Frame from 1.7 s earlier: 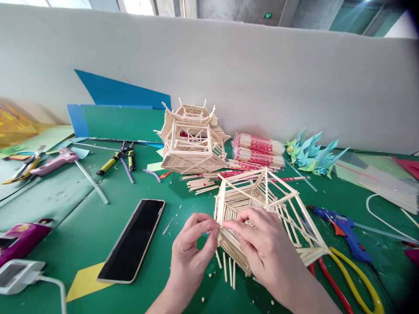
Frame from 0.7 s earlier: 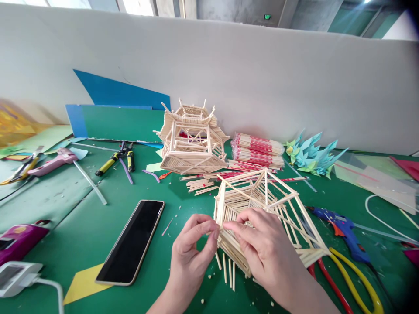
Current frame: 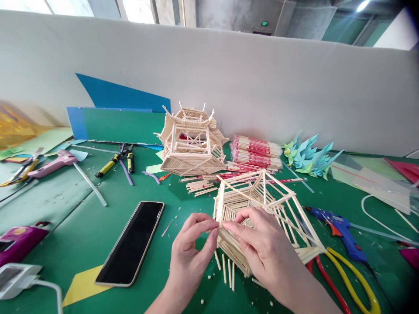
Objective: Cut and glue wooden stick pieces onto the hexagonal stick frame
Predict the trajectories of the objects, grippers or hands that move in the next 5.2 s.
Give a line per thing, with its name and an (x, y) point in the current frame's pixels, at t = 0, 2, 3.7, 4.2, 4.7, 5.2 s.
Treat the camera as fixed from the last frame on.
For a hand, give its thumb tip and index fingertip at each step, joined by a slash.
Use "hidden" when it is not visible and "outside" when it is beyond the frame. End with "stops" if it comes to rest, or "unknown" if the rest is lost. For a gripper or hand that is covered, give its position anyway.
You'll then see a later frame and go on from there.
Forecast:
short wooden stick piece: hidden hidden (203, 246) (258, 305) (244, 283) (235, 268)
left hand: (214, 232)/(220, 228) (217, 259)/(214, 270) (212, 249)/(207, 257) unknown
right hand: (242, 232)/(221, 225) (315, 304)/(307, 293) (341, 276)/(349, 257) (265, 305)/(258, 300) (342, 258)/(346, 254) (337, 265)/(340, 262)

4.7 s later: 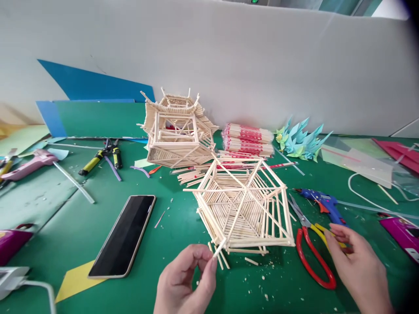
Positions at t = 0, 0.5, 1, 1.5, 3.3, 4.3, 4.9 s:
short wooden stick piece: (231, 263) (223, 251) (225, 246) (225, 245) (213, 252) (214, 250) (215, 247)
red and yellow scissors: (312, 236) (312, 236) (312, 236) (312, 236) hidden (273, 263) (271, 260)
right hand: (327, 232)/(331, 228) (323, 239)/(326, 236) (320, 238)/(322, 235) (320, 238)/(322, 234) unknown

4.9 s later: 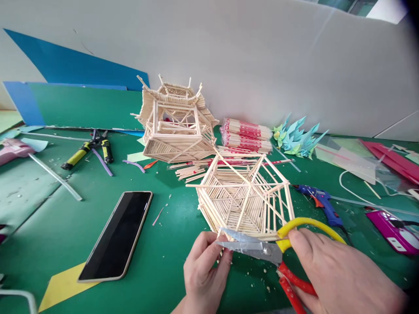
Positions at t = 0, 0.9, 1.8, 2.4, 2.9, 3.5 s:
right hand: (299, 265)/(289, 243) (294, 263)/(289, 237) (291, 257)/(289, 242) (305, 261)/(291, 244) (308, 259)/(290, 239) (291, 251)/(284, 238)

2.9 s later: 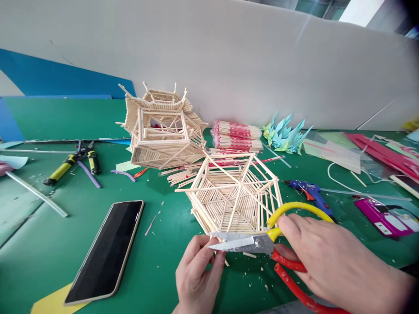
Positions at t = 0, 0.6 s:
right hand: (299, 253)/(280, 235) (282, 246)/(275, 234)

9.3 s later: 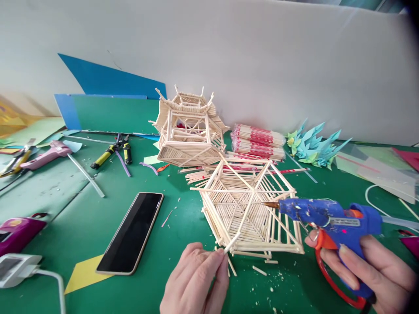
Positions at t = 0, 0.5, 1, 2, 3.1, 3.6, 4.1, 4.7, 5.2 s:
short wooden stick piece: hidden hidden (235, 246) (234, 243) (232, 245) (229, 244) (228, 243) (228, 243) (225, 246)
blue hot glue gun: hidden (362, 220) (350, 227) stops

